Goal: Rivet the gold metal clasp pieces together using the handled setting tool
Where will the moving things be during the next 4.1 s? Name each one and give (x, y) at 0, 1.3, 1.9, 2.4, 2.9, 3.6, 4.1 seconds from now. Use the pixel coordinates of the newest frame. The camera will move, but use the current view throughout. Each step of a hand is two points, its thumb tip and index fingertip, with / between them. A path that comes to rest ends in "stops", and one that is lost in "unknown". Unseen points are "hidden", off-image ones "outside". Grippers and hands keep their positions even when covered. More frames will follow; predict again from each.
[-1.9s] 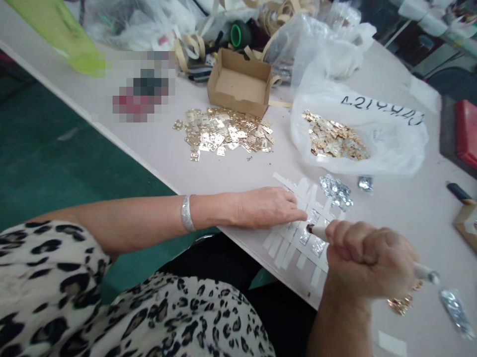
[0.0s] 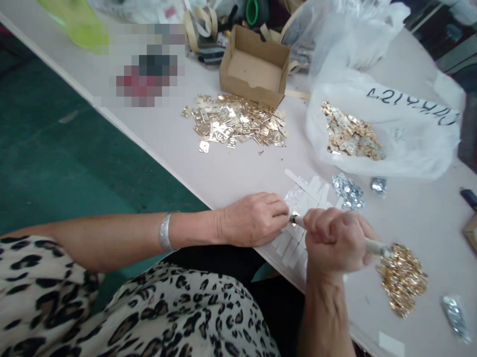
white-handled setting tool: (340, 235) (337, 244) stops
gold clasp plate: hidden hidden (266, 145) (275, 152) (310, 208) (304, 210) (304, 215)
small gold clasp fitting: hidden hidden hidden (327, 233) (309, 215) (302, 216) (302, 219)
left hand: (285, 227)/(277, 226) (308, 122)/(312, 123) (263, 140)/(266, 143) (272, 148)/(276, 151) (305, 210)/(314, 206) (295, 215)/(304, 205) (292, 216)/(310, 209)

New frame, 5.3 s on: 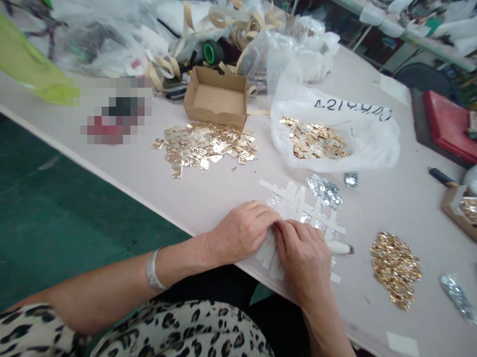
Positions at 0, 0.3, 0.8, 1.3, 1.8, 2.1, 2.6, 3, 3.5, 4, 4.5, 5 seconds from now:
white-handled setting tool: (322, 245) (322, 245) (322, 245) (322, 245) (322, 245) (322, 245) (322, 245) (322, 245) (370, 247) (332, 232) (331, 230) (328, 231)
small silver backing washer: hidden hidden (324, 199) (283, 216) (280, 217) (279, 221) (279, 219) hidden hidden hidden hidden hidden
left hand: (269, 225)/(280, 224) (272, 234)/(280, 229) (273, 234)/(279, 229) (274, 236)/(277, 230) (273, 235)/(274, 231) (273, 235)/(276, 230) (273, 235)/(277, 228) (272, 234)/(278, 227) (269, 233)/(276, 230) (270, 231)/(273, 228) (270, 231)/(270, 231) (270, 232)/(269, 232)
right hand: (279, 229)/(278, 229) (319, 226)/(317, 219) (327, 206)/(325, 199) (285, 220)/(290, 213) (280, 220)/(283, 214) (278, 219)/(286, 223) (278, 219)/(285, 223) (289, 219)/(292, 219) (380, 248)/(379, 229) (357, 217)/(356, 246) (367, 211)/(352, 239) (352, 214)/(342, 244)

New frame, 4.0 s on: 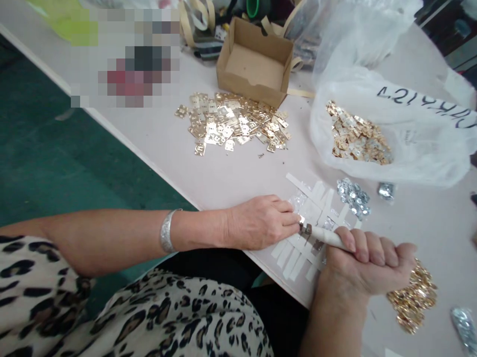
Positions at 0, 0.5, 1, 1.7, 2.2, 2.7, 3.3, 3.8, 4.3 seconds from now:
white-handled setting tool: (356, 245) (361, 244) (360, 246) (358, 245) (389, 287) (372, 263) (355, 251) (359, 256) (350, 251)
left hand: (293, 232)/(293, 228) (291, 232)/(289, 231) (292, 232)/(288, 232) (292, 230)/(290, 229) (302, 228)/(295, 224) (291, 233)/(292, 232) (288, 240)/(297, 235) (286, 240)/(291, 237) (289, 236)/(282, 232)
right hand: (401, 239)/(388, 268) (431, 240)/(394, 264) (418, 243)/(385, 269) (387, 235)/(384, 269) (429, 284)/(412, 313) (415, 267)/(406, 295) (399, 259)/(388, 276) (406, 256)/(380, 279) (398, 234)/(378, 270)

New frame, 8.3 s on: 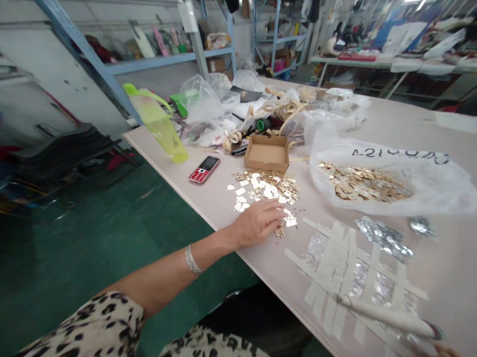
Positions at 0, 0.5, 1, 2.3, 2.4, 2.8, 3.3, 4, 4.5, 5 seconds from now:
gold clasp plate: (279, 232) (279, 232) (283, 233) (339, 278) (339, 278) (337, 275) (337, 264) (333, 265) (333, 266) (330, 268)
small gold clasp fitting: hidden hidden (406, 334) (342, 281) (341, 282) (339, 278) hidden hidden hidden hidden
small silver backing washer: hidden hidden hidden hidden hidden hidden hidden (358, 223) (333, 259) (330, 263)
left hand: (279, 220)/(285, 217) (276, 224)/(277, 226) (274, 225)/(274, 229) (334, 280)/(344, 277) (332, 279)/(345, 278) (323, 270)/(339, 274) (325, 277)/(338, 272) (328, 280)/(337, 274) (331, 281)/(335, 273) (327, 282)/(329, 277)

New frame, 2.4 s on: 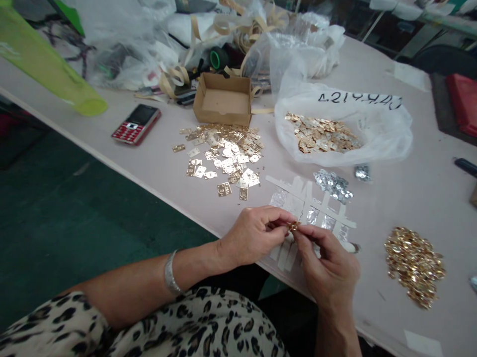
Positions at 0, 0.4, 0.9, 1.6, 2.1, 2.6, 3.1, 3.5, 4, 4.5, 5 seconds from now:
white-handled setting tool: (329, 245) (329, 245) (329, 245) (329, 245) hidden hidden hidden hidden hidden (325, 251) (352, 237)
gold clasp plate: (293, 226) (292, 224) (293, 214) (289, 216) (290, 216) (287, 219) (286, 218) (287, 217) stops
small silver backing washer: hidden hidden hidden (315, 176) (290, 211) (287, 215) (290, 215) (292, 215) (292, 214) hidden hidden
left hand: (286, 229)/(297, 225) (279, 222)/(293, 223) (282, 227)/(293, 221) (284, 229)/(293, 223) (286, 230)/(291, 222) (284, 230)/(285, 226) stops
right hand: (299, 234)/(299, 227) (299, 230)/(297, 226) (303, 224)/(301, 221) (322, 181)/(316, 177) (299, 217)/(292, 215) (293, 219)/(289, 212) (291, 217)/(292, 220) (291, 216)/(295, 224) (293, 217)/(297, 218) (309, 249)/(307, 238) (397, 219)/(380, 248)

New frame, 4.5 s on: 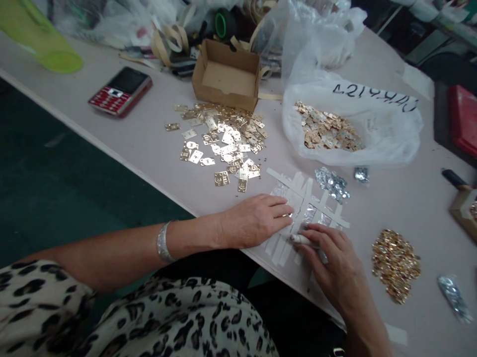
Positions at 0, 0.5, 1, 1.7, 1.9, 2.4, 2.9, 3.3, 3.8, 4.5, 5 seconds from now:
white-handled setting tool: (322, 250) (350, 238) (339, 231) (339, 228) (335, 229) (335, 229) (344, 227) (372, 246) (381, 273) (335, 236) (336, 236)
gold clasp plate: (289, 214) (289, 211) (289, 211) (288, 211) (287, 212) (288, 210) (287, 209) (303, 215) (296, 216) (286, 218) (284, 216)
left hand: (282, 226)/(288, 222) (281, 224)/(286, 220) (282, 222)/(283, 220) (280, 223)/(280, 222) (279, 223)/(280, 223) (280, 223)/(279, 224) (277, 222)/(275, 222) (289, 215)/(297, 220) (295, 233)/(287, 223) (275, 236)/(282, 230) (272, 236)/(280, 230)
right hand: (305, 247)/(304, 236) (400, 226)/(377, 252) (369, 224)/(364, 247) (372, 216)/(359, 242) (372, 223)/(357, 248) (355, 219)/(347, 245) (332, 201)/(338, 235) (379, 229)/(381, 260) (406, 265)/(396, 292) (367, 234)/(363, 252) (358, 228)/(356, 251)

